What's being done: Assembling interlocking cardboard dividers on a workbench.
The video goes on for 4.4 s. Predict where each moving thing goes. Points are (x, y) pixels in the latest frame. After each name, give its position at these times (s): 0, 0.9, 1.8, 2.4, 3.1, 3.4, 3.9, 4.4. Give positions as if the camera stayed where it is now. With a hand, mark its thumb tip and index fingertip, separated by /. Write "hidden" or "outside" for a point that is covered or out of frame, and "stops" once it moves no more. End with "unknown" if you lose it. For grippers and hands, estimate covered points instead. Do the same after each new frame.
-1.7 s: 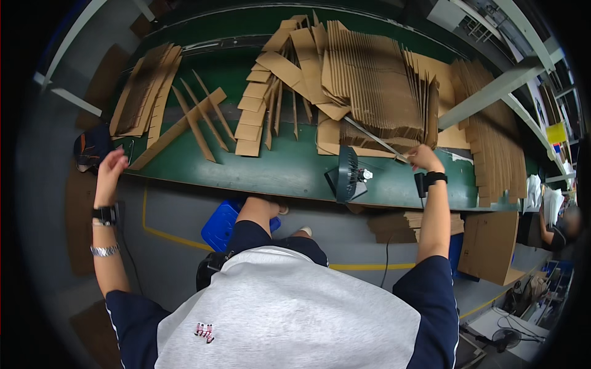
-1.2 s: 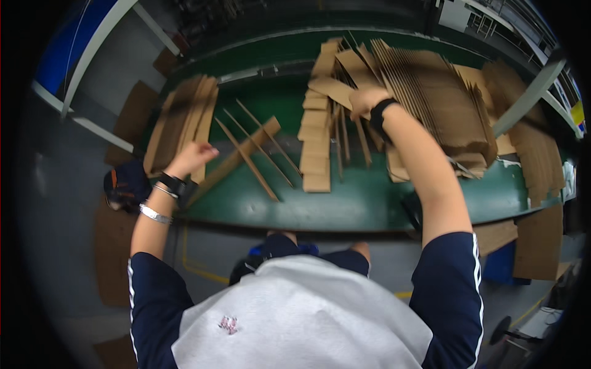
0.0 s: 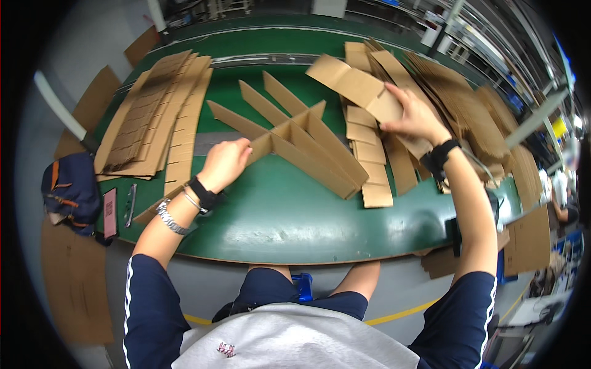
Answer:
interlocking cardboard divider assembly: (263, 145) (272, 135) (261, 140) (256, 143) (257, 147) (252, 146) (247, 151) (253, 149)
creased slotted cardboard strip: (371, 96) (407, 40) (523, 153) (259, 132) (258, 145) (257, 142) (253, 148) (256, 151)
left hand: (249, 150)/(245, 149) (237, 149)/(236, 143) (240, 147)/(240, 141) (245, 146)/(243, 144) (245, 149)/(244, 146) (239, 152)/(244, 146) (242, 148)/(243, 141) (242, 146)/(247, 136)
right hand: (384, 127)/(387, 83) (407, 57)/(419, 19) (525, 122)/(522, 94) (260, 125)/(262, 147) (263, 142)/(264, 170) (268, 134)/(266, 157) (257, 138)/(252, 123) (260, 148)/(250, 128)

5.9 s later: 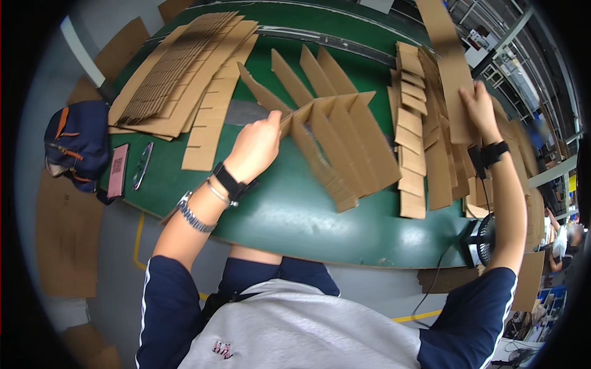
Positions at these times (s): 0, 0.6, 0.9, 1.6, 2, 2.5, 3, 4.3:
interlocking cardboard divider assembly: (295, 120) (278, 135) (298, 114) (303, 112) (302, 113) (301, 115) stops
slotted cardboard strip: (451, 65) (276, 118) (280, 132) (280, 131) (277, 132) (278, 134) (276, 136) (270, 137)
left hand: (276, 132)/(277, 117) (265, 136)/(262, 135) (263, 133)/(262, 135) (264, 138)/(266, 132) (265, 138)/(267, 133) (262, 137)/(262, 132) (263, 141)/(265, 137) (255, 150)/(265, 127)
right hand: (461, 88)/(469, 85) (308, 151)/(299, 109) (303, 165)/(292, 128) (303, 161)/(287, 126) (305, 161)/(287, 126) (312, 164)/(292, 128) (311, 164)/(292, 128) (490, 118)/(493, 123)

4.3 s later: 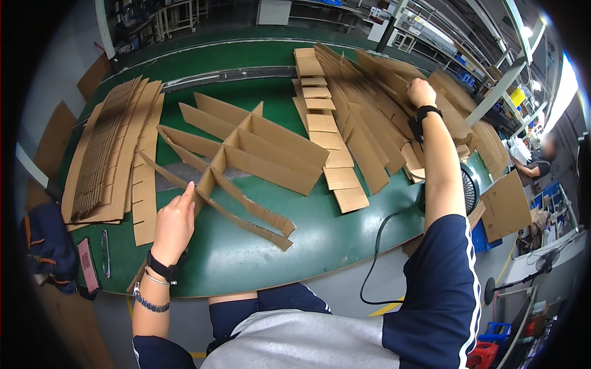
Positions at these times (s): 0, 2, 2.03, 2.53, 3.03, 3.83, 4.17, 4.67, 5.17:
interlocking cardboard divider assembly: (218, 163) (206, 177) (207, 177) (207, 181) (207, 180) (212, 179) (220, 157) (216, 168) (216, 168)
slotted cardboard strip: (392, 78) (188, 217) (186, 216) (188, 221) (188, 218) (200, 185) stops
slotted cardboard strip: hidden hidden hidden hidden hidden hidden (390, 80) (351, 50) (164, 158)
left hand: (191, 205)/(191, 181) (181, 228)/(188, 212) (181, 228)/(187, 212) (180, 229)/(186, 213) (181, 230)/(187, 214) (189, 230)/(182, 230) (203, 195)/(197, 198) (201, 188)/(193, 176) (145, 141)/(171, 135)
right hand: (408, 85)/(413, 88) (221, 217)/(189, 199) (221, 217)/(189, 199) (224, 224)/(192, 205) (220, 224)/(194, 202) (377, 86)/(381, 83) (403, 89)/(403, 91) (380, 54)/(385, 59) (180, 194)/(174, 158)

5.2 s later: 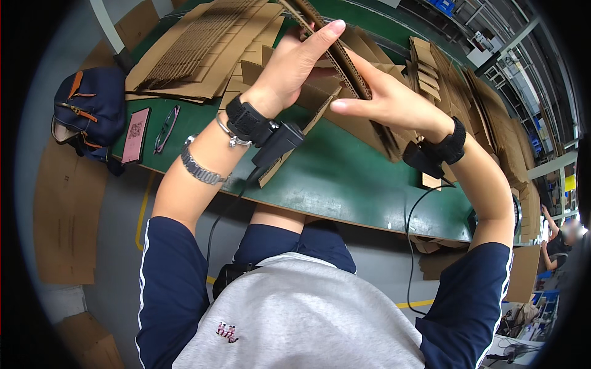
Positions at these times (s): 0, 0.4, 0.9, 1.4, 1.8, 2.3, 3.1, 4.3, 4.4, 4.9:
interlocking cardboard divider assembly: (337, 88) (337, 88) (337, 88) (337, 88) (337, 88) (337, 88) (337, 88) (315, 115) (315, 116) (308, 118)
slotted cardboard strip: (334, 51) (337, 67) (318, 90) (315, 97) (314, 104) (311, 107) (309, 111) (326, 120) (325, 119) (318, 124)
slotted cardboard strip: (325, 54) (276, 81) (257, 99) (262, 105) (261, 115) (214, 87) (222, 52) (280, 83) (281, 82) (276, 86)
left hand: (337, 25)/(341, 39) (254, 44)/(263, 45) (238, 72)/(259, 75) (233, 69)/(258, 88) (239, 94)/(252, 93) (191, 90)/(203, 74) (175, 63)/(186, 52) (293, 135)/(282, 79) (293, 134)/(283, 80) (294, 133)/(287, 81)
right hand: (344, 84)/(332, 58) (364, 99)/(357, 89) (353, 120)/(347, 88) (354, 127)/(341, 87) (358, 144)/(336, 100) (362, 131)/(332, 98) (311, 103)/(305, 88) (327, 105)/(322, 94) (325, 104)/(321, 93) (325, 119)/(311, 104)

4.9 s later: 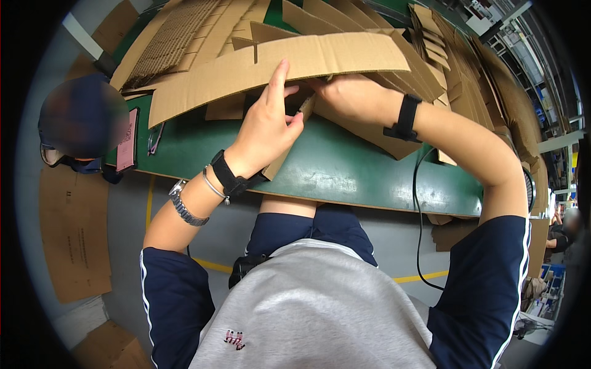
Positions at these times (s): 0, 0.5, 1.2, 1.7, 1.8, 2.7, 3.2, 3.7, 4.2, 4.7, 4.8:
interlocking cardboard divider assembly: (312, 97) (334, 81) (341, 66) (343, 67) (342, 68) (345, 64) (342, 69) (342, 69) (335, 76) stops
slotted cardboard strip: (272, 65) (254, 41) (309, 109) (306, 115) (306, 115) (311, 121) stops
slotted cardboard strip: hidden hidden hidden hidden hidden (488, 79) (486, 36) (288, 60) (293, 136) (292, 141) (288, 140)
left hand: (298, 115)/(284, 58) (322, 105)/(309, 31) (296, 144)/(307, 120) (291, 147)/(305, 126) (291, 148)/(305, 127) (279, 156)/(286, 134) (283, 141)/(282, 105) (245, 63)/(270, 48) (277, 173)/(273, 157) (278, 168)/(275, 160) (278, 168)/(273, 162)
right hand: (330, 96)/(313, 80) (349, 58)/(327, 27) (363, 126)/(354, 101) (350, 137)/(350, 123) (351, 140)/(353, 128) (489, 100)/(495, 100) (503, 54)/(504, 57) (410, 91)/(394, 48) (362, 169)/(334, 119) (355, 170)/(329, 118) (353, 169)/(326, 118)

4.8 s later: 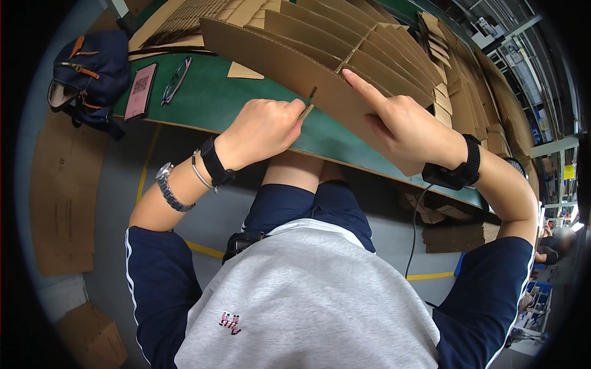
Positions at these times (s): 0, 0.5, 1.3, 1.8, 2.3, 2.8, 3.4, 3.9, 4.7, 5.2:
interlocking cardboard divider assembly: (356, 50) (352, 58) (368, 43) (366, 29) (409, 61) (414, 52) (450, 73) (439, 52) (439, 52) (430, 65)
slotted cardboard strip: (316, 87) (317, 102) (304, 97) hidden hidden hidden hidden hidden hidden hidden
slotted cardboard strip: hidden hidden hidden hidden hidden hidden (499, 95) (495, 95) (494, 73) (503, 79)
left hand: (296, 121)/(293, 114) (304, 86)/(295, 82) (290, 83)/(310, 66) outside (419, 35)/(396, 20) (413, 39)/(391, 22) (442, 62)/(428, 44) (269, 8)/outside (296, 5)/outside (430, 44)/(418, 50)
right hand: (371, 120)/(352, 71) (370, 133)/(342, 88) (404, 31)/(406, 13) (389, 52)/(381, 48) (423, 60)/(416, 60) (428, 50)/(422, 53) (494, 113)/(506, 111) (506, 115)/(507, 114) (513, 106)/(514, 108) (511, 106)/(513, 109)

